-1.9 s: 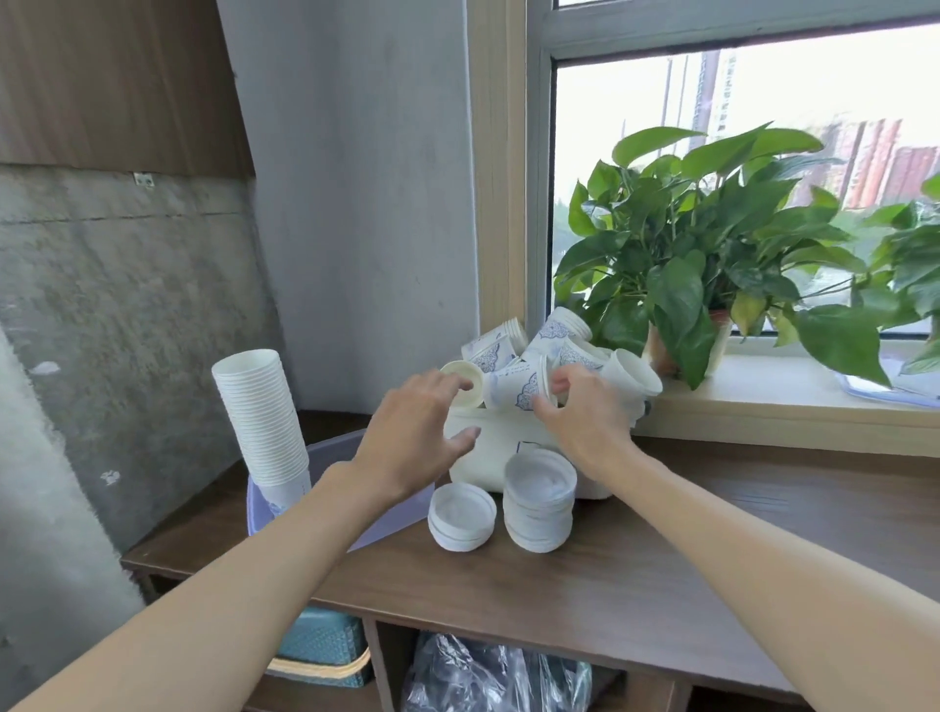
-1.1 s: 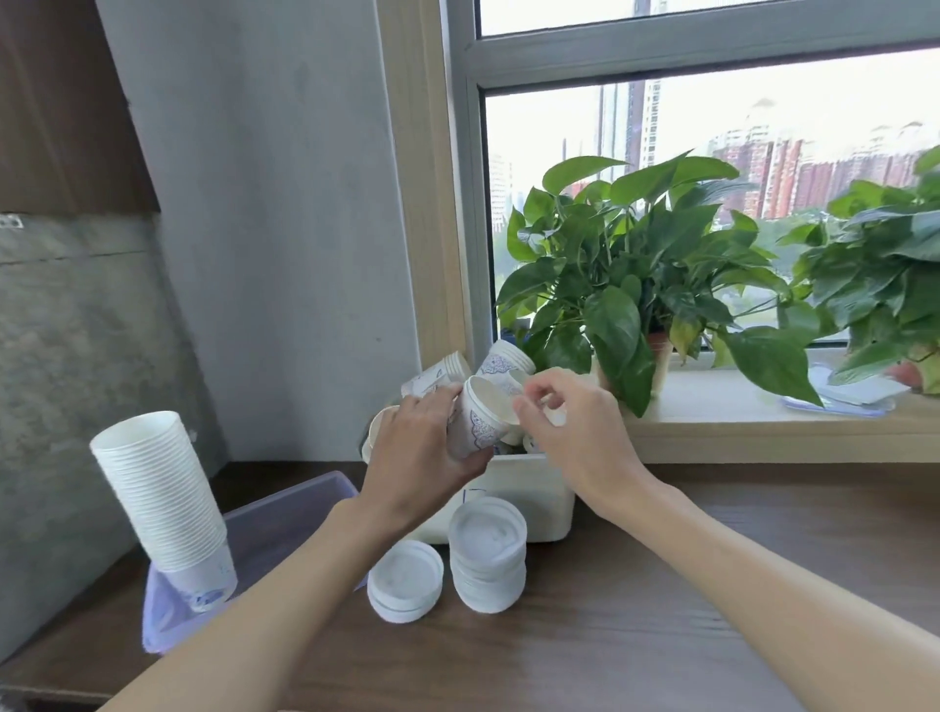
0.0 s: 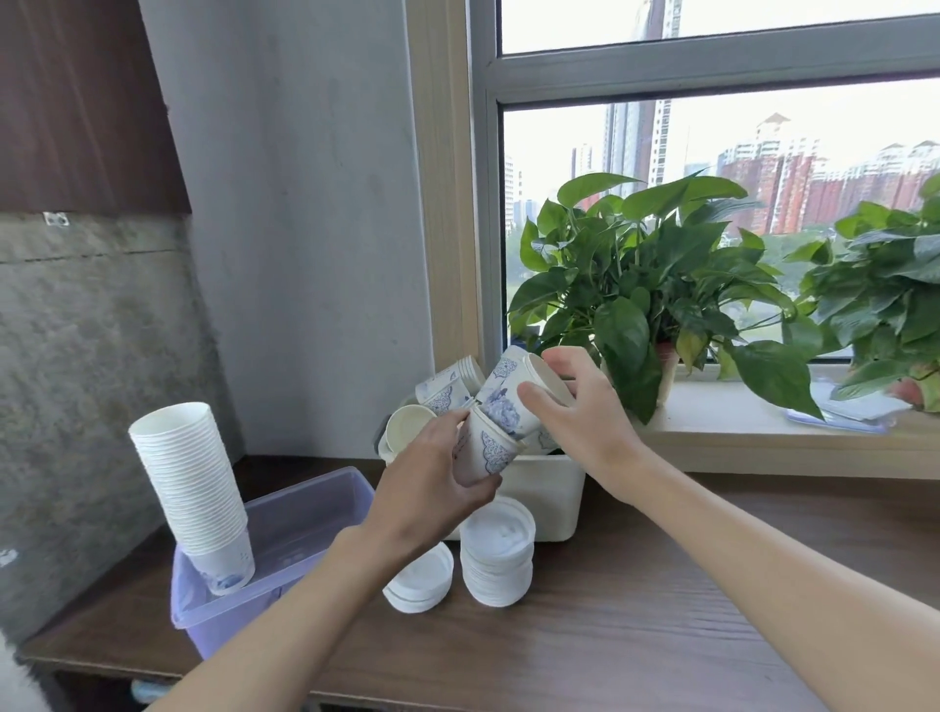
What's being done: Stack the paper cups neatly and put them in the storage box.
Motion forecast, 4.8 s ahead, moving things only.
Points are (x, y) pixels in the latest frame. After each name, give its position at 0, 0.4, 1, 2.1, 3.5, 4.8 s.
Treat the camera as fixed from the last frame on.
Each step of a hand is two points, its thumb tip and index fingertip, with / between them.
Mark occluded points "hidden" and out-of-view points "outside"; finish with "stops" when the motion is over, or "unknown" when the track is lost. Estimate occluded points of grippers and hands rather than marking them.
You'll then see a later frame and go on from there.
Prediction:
stack of blue-patterned paper cups: (482, 448) (477, 438) (471, 460) (436, 448) (436, 457) (440, 462)
blue-patterned paper cup: (539, 401) (539, 401) (536, 426) hidden hidden hidden
few nested paper cups: (508, 364) (508, 364) (508, 364) (508, 364) (466, 372) hidden
blue-patterned paper cup: hidden hidden hidden (517, 413) (517, 413) (541, 413)
left hand: (500, 478)/(480, 412) (495, 476)/(471, 406) (479, 495)/(464, 412) (453, 487)/(428, 392) (460, 489)/(417, 393) (451, 502)/(424, 406)
right hand: (519, 385)/(534, 357) (496, 403)/(498, 376) (517, 434)/(550, 392) (437, 416)/(452, 370) (494, 356)/(486, 341) (538, 404)/(550, 368)

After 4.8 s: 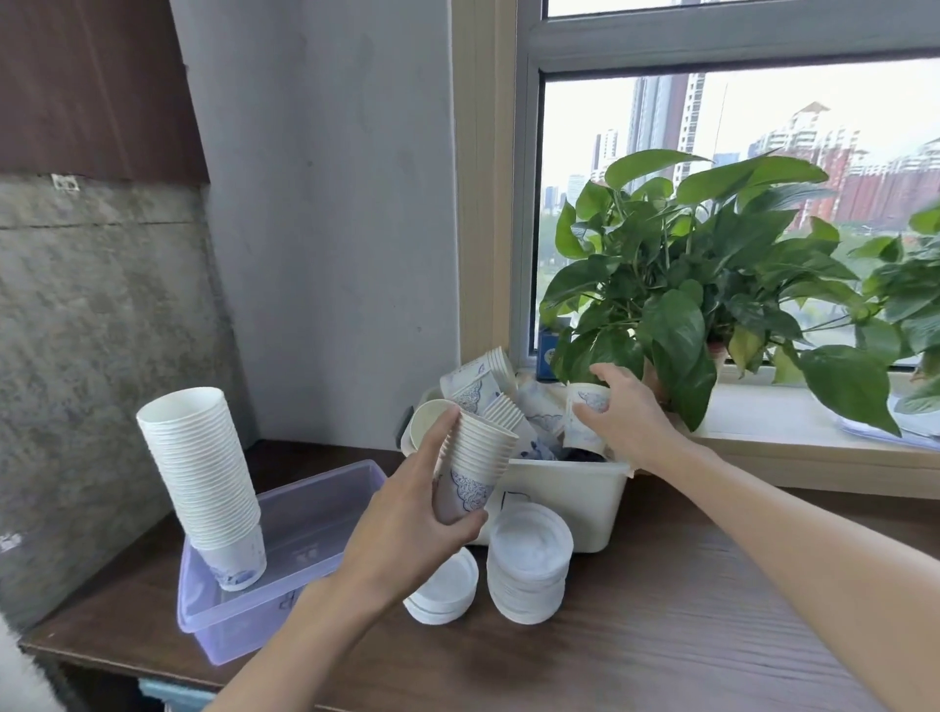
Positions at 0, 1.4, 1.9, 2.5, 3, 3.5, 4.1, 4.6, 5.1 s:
stack of blue-patterned paper cups: (473, 467) (424, 475) (349, 490) (348, 489) (360, 484) (374, 480) (357, 461) (364, 462) (372, 464)
blue-patterned paper cup: (430, 424) hidden (436, 429) (436, 399) (391, 386) hidden hidden hidden hidden
blue-patterned paper cup: hidden hidden hidden (438, 444) (438, 444) (438, 444) (438, 444) (441, 442) (426, 377)
left hand: (483, 511)/(457, 404) (447, 534)/(393, 409) (376, 541)/(314, 432) (367, 541)/(308, 433) (380, 531)/(316, 424) (397, 535)/(332, 428) (383, 511)/(326, 421) (387, 516)/(336, 424) (394, 516)/(347, 424)
right hand: (577, 404)/(590, 365) (448, 429)/(447, 453) (425, 458)/(430, 390) (463, 377)/(453, 377) (431, 355)/(423, 338) (372, 435)/(379, 398) (458, 438)/(448, 432) (460, 441)/(450, 440) (462, 363)/(447, 352)

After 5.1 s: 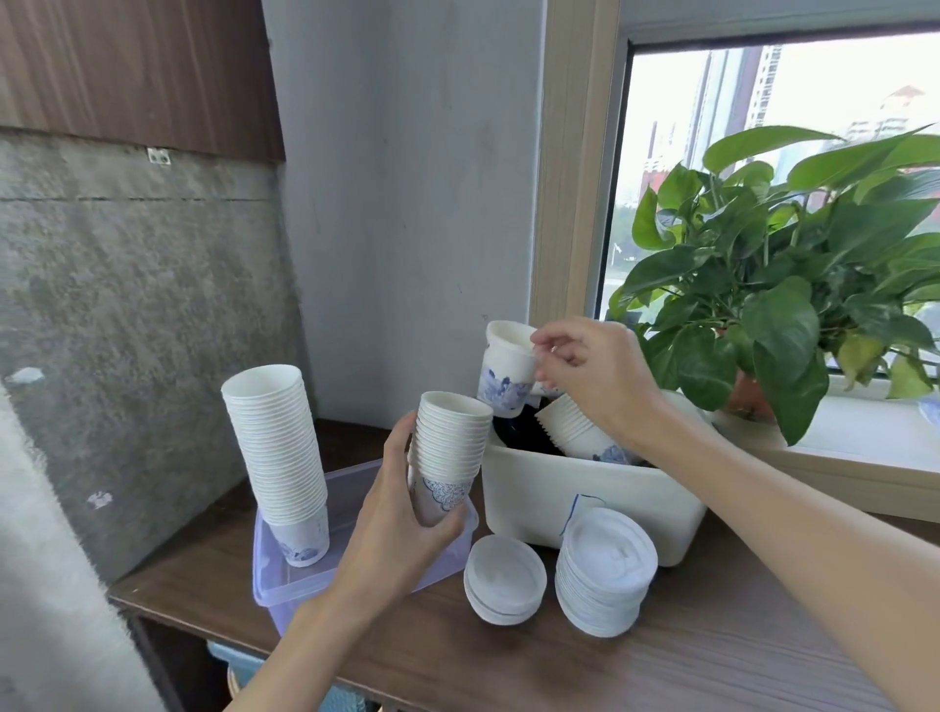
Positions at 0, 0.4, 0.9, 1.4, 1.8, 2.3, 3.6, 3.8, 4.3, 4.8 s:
stack of blue-patterned paper cups: (448, 455) (458, 458) (428, 443) (433, 438) (467, 436) (472, 444) (409, 414) (382, 413) (348, 458) (333, 466)
blue-patterned paper cup: (508, 368) (475, 370) hidden hidden hidden hidden hidden hidden hidden hidden
thick bunch of nested paper cups: (582, 432) (582, 432) (574, 426) (570, 423) (575, 416) (584, 351) hidden hidden hidden hidden
left hand: (466, 511)/(426, 412) (476, 509)/(434, 407) (461, 499)/(414, 397) (455, 494)/(420, 408) (480, 498)/(448, 414) (480, 501)/(454, 418) (440, 491)/(398, 405) (410, 495)/(375, 416) (363, 544)/(339, 575) (366, 546)/(350, 572)
right hand: (545, 356)/(530, 343) (510, 351)/(503, 345) (446, 411)/(450, 420) (540, 402)/(546, 372) (564, 436)/(582, 404) (571, 345)/(618, 322) (392, 444)/(470, 301) (372, 437)/(451, 310) (345, 475)/(398, 371) (333, 485)/(376, 386)

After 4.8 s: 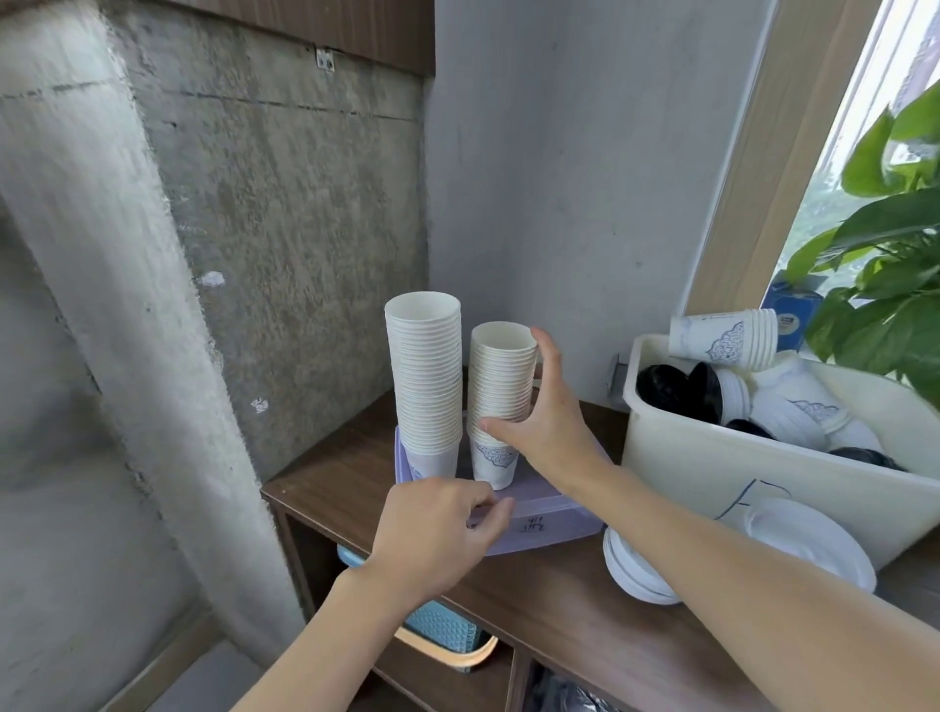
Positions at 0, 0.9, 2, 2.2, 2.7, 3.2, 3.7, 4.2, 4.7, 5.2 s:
short stack of paper cups: (723, 338) (723, 338) (734, 337) (737, 331) (728, 359) (728, 360) (735, 363) (755, 356) (736, 360) (722, 332)
blue-patterned paper cup: (802, 395) (802, 395) (802, 395) (802, 372) (782, 377) (845, 325) (813, 338) hidden hidden hidden
left hand: (513, 493)/(489, 515) (506, 490)/(479, 509) (730, 366)/(736, 311) (754, 371)/(726, 332) (744, 394)/(719, 338) (741, 396)/(719, 329) (745, 400)/(730, 328) (744, 395)/(775, 300) (741, 399)/(747, 313) (743, 373)/(720, 290)
right hand: (476, 425)/(528, 327) (490, 423)/(537, 345) (821, 389)/(844, 358) (810, 377)/(835, 353) (762, 397)/(783, 372) (826, 347)/(852, 299) (793, 354)/(815, 286) (845, 317)/(808, 327) (854, 419)/(863, 373) (823, 385)/(820, 353)

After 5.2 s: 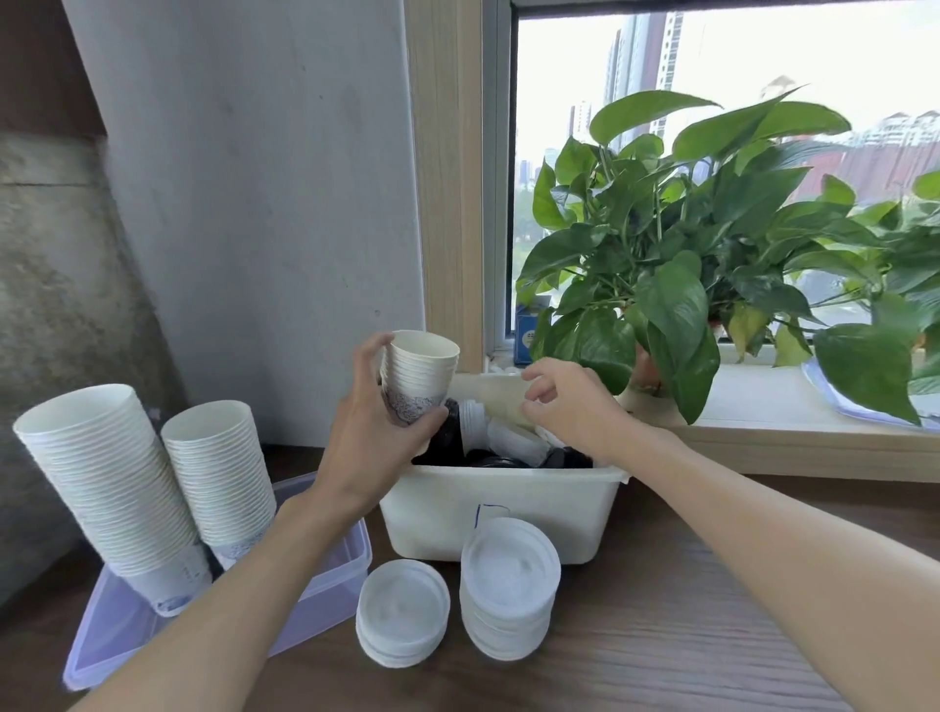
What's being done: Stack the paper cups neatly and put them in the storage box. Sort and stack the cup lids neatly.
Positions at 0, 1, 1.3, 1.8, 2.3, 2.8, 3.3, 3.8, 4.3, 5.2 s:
short stack of paper cups: (419, 376) (292, 441) (307, 479) (309, 497) (307, 514) stops
short stack of white lids: (402, 612) (402, 612) (402, 612) (402, 612) (402, 612) (402, 612) (416, 605) (407, 627) (495, 532) (514, 562)
tall stack of white lids: (508, 587) (508, 587) (508, 587) (508, 587) (508, 587) (508, 587) (503, 577) (499, 567) (509, 600) (510, 620)
left hand: (442, 411)/(399, 340) (288, 574)/(275, 571) (291, 587)/(280, 600) (255, 603)/(258, 608) (256, 602)/(244, 615) (359, 632)/(356, 581) (408, 673)/(385, 651) (432, 690)/(386, 678) (515, 595)/(474, 564) (531, 622)/(495, 515)
right hand: (520, 402)/(519, 373) (285, 452)/(319, 440) (299, 486)/(341, 470) (288, 508)/(328, 478) (311, 511)/(338, 492) (366, 511)/(375, 480) (488, 610)/(510, 546) (481, 631)/(508, 554) (491, 667)/(519, 547) (532, 600)/(513, 553)

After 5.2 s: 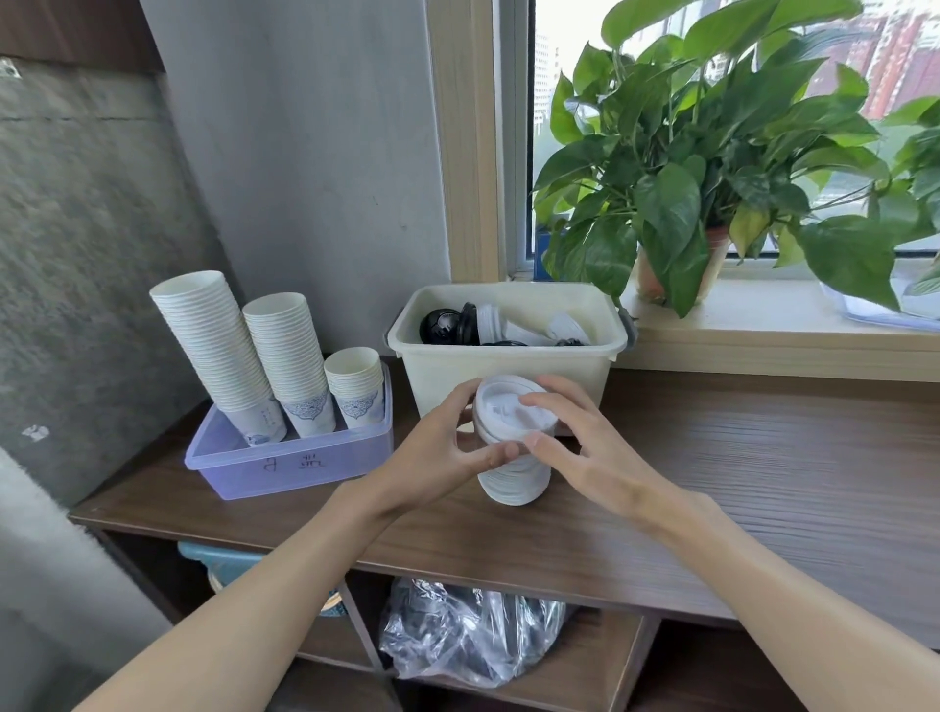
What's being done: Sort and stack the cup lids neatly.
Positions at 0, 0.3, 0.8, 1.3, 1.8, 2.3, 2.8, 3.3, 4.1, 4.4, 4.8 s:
short stack of white lids: (514, 414) (516, 415) (514, 417) (514, 418) (514, 426) (534, 415) (525, 415) (528, 405) (531, 395) (510, 384) (516, 389)
tall stack of white lids: (514, 467) (513, 469) (511, 467) (511, 468) (510, 467) (493, 448) (489, 447) (489, 434) (470, 472) stops
left hand: (523, 448)/(500, 380) (522, 452)/(503, 388) (491, 417)/(499, 391) (492, 407)/(504, 382) (532, 495)/(503, 420) (518, 486)/(497, 409) (534, 463)/(510, 392) (539, 461)/(510, 374) (465, 356)/(457, 349) (501, 355)/(516, 338) (481, 354)/(505, 332)
right hand: (525, 434)/(513, 405) (508, 420)/(501, 392) (498, 430)/(509, 371) (500, 436)/(509, 375) (499, 471)/(500, 405) (514, 450)/(527, 412) (518, 394)/(497, 365) (496, 425)/(491, 355) (500, 438)/(519, 330) (474, 438)/(508, 315) (530, 357)/(513, 335)

